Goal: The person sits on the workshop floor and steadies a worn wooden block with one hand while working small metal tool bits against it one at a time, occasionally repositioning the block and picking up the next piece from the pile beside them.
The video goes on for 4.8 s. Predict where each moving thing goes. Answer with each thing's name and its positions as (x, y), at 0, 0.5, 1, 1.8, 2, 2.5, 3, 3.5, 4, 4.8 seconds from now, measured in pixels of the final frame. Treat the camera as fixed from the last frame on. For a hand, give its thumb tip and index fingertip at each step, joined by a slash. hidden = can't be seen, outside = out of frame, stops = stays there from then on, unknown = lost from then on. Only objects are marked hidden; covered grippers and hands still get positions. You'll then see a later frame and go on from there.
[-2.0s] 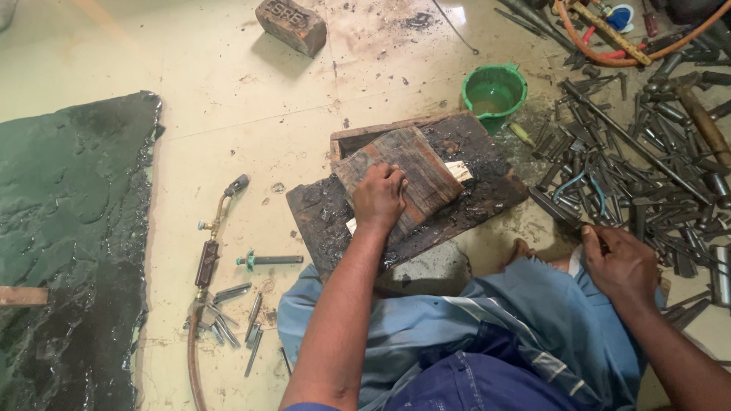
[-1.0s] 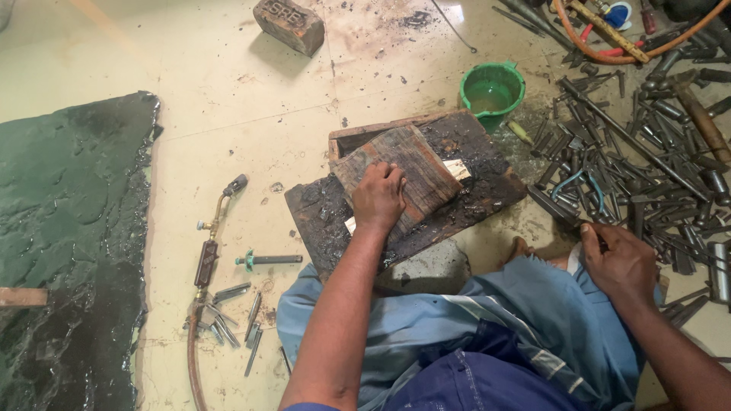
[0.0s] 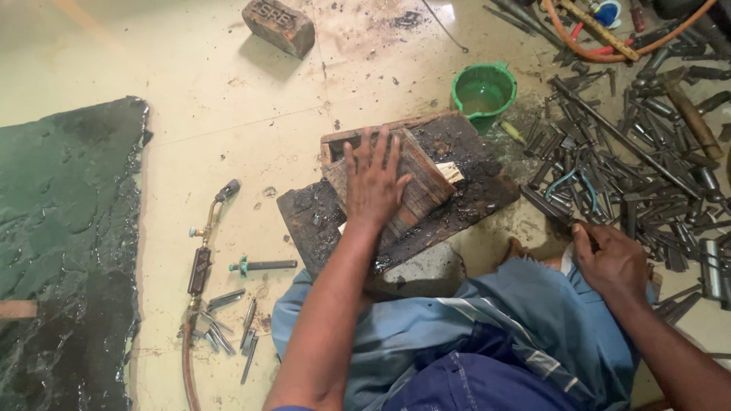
left hand: (409, 174)/(396, 139) (429, 168)/(414, 129) stops

